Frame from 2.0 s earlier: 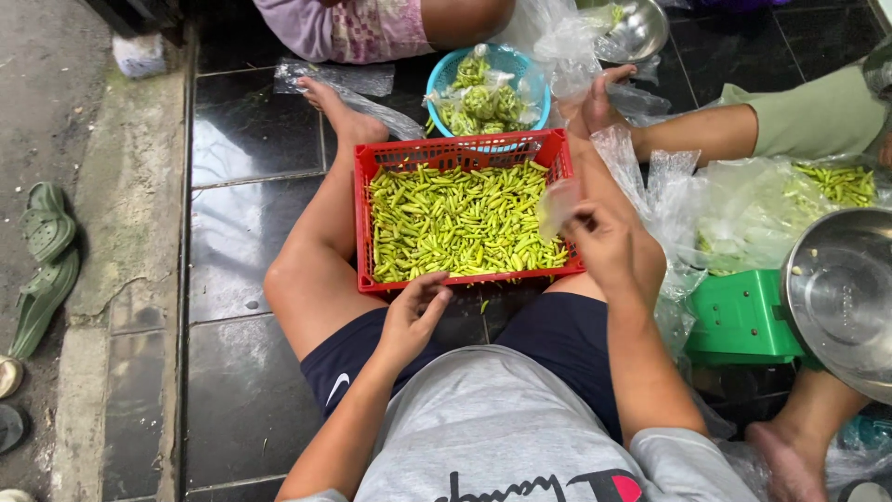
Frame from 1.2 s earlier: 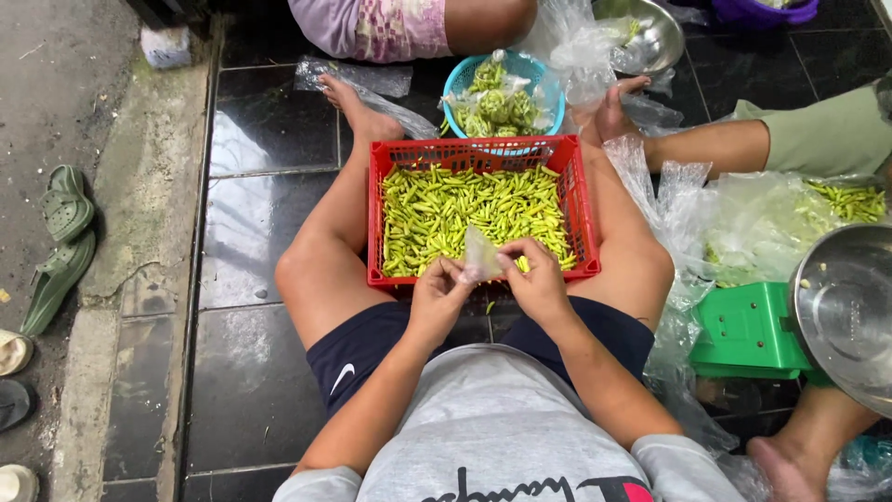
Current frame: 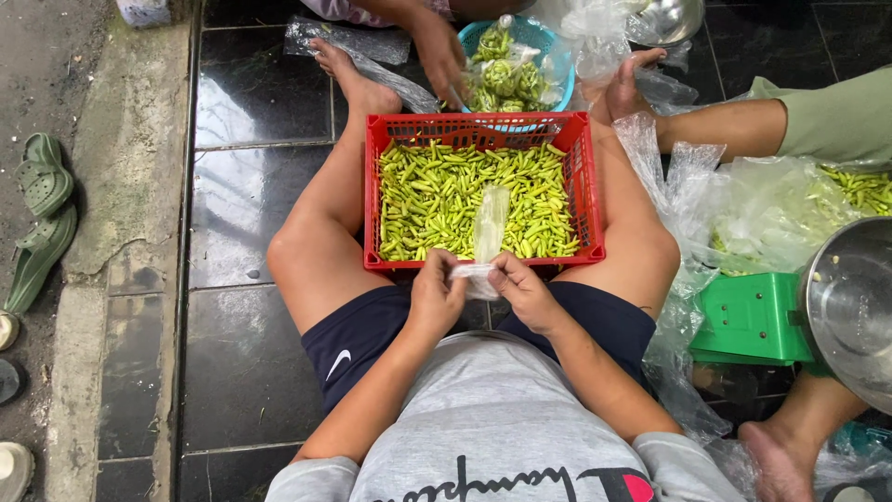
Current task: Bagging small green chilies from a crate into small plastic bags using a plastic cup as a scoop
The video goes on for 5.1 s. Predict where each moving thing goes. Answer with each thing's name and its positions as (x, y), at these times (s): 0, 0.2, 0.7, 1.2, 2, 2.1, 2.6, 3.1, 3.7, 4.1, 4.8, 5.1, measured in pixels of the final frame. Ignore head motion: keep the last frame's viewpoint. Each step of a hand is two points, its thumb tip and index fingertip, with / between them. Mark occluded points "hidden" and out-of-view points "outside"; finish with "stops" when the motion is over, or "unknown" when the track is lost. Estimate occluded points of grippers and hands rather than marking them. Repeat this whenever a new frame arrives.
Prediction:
small clear plastic bag: (485, 248) (471, 239) (464, 253) (477, 261) (471, 249) (473, 253) (449, 212) (391, 167) (410, 169) (428, 176) (429, 181) (419, 177)
handful of green chilies: hidden hidden hidden hidden hidden hidden hidden hidden hidden (468, 194) (420, 170) (401, 165)
left hand: (459, 277)/(454, 263) (459, 278)/(454, 260) (466, 277)/(463, 266) (469, 268)/(463, 274) (461, 261)/(455, 258) (470, 260)/(463, 256) (462, 232)/(456, 185) (419, 166)/(381, 143) (433, 181)/(401, 140) (446, 192)/(420, 150) (449, 195)/(425, 156) (442, 187)/(415, 152)
right hand: (490, 269)/(490, 276) (471, 293)/(484, 253) (491, 277)/(500, 273) (499, 264)/(477, 260) (476, 278)/(474, 275) (479, 269)/(474, 265) (451, 223)/(438, 216) (426, 199)/(451, 160) (437, 211)/(437, 202) (457, 205)/(457, 191) (427, 177)/(408, 162) (418, 152)/(393, 130)

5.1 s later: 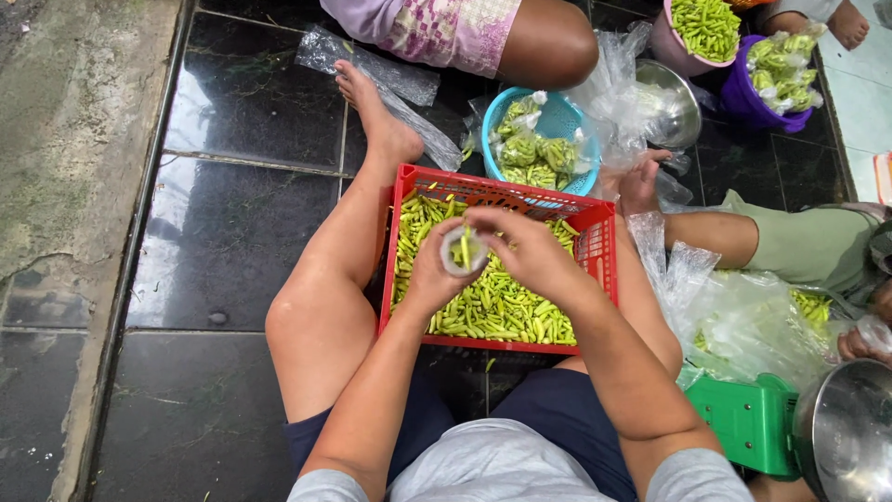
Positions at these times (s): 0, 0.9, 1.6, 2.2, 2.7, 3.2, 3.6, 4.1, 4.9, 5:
small clear plastic bag: (463, 251) (459, 249) (443, 240) (452, 241) (460, 252) (461, 252) (458, 252) (462, 251) (426, 234) (421, 233)
handful of green chilies: hidden hidden hidden (486, 268) (485, 246) (463, 242) hidden hidden hidden hidden
left hand: (487, 268)/(462, 224) (481, 263)/(449, 212) (465, 245)/(426, 205) (471, 252)/(444, 210) (476, 268)/(456, 213) (480, 268)/(459, 213) (481, 267)/(461, 211) (483, 261)/(454, 210) (455, 231)/(397, 198) (447, 230)/(391, 199)
right hand: (487, 238)/(464, 209) (477, 249)/(476, 231) (437, 293)/(448, 266) (485, 280)/(480, 265) (487, 264)/(481, 257) (478, 256)/(465, 245) (470, 260)/(459, 246) (486, 253)/(481, 246) (469, 270)/(462, 259) (443, 276)/(444, 257)

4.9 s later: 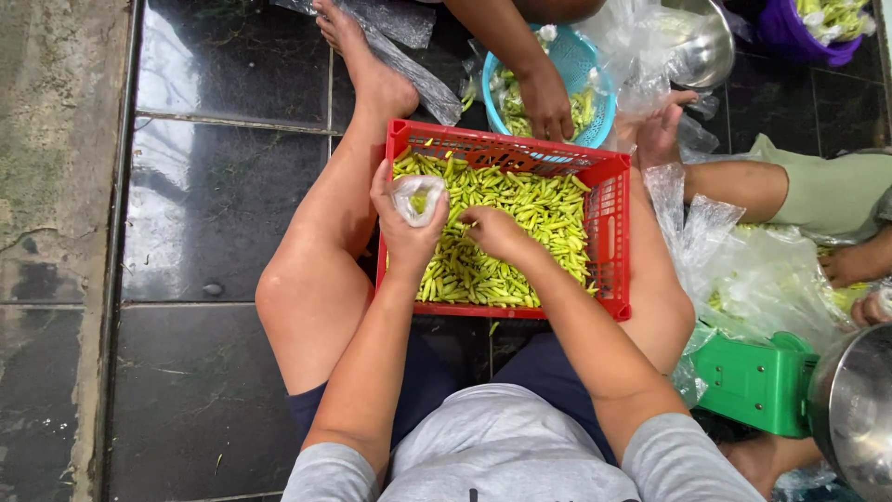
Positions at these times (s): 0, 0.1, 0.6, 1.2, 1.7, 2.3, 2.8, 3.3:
small clear plastic bag: (417, 199) (412, 199) (420, 200) (443, 207) (446, 228) (449, 227) (441, 223) (451, 218)
handful of green chilies: hidden hidden hidden hidden (491, 227) (461, 224) (442, 220) (452, 217)
left hand: (449, 195)/(383, 160) (441, 193)/(376, 162) (449, 193)/(391, 158) (465, 210)/(434, 173) (442, 215)/(439, 212) (436, 211)/(436, 211) (428, 206)/(428, 207) (435, 202)/(438, 202)
right hand: (468, 234)/(460, 222) (442, 241)/(442, 220) (413, 247)/(420, 237) (455, 263)/(463, 244) (488, 245)/(487, 223) (451, 236)/(450, 212) (468, 212)/(455, 197) (471, 215)/(472, 213)

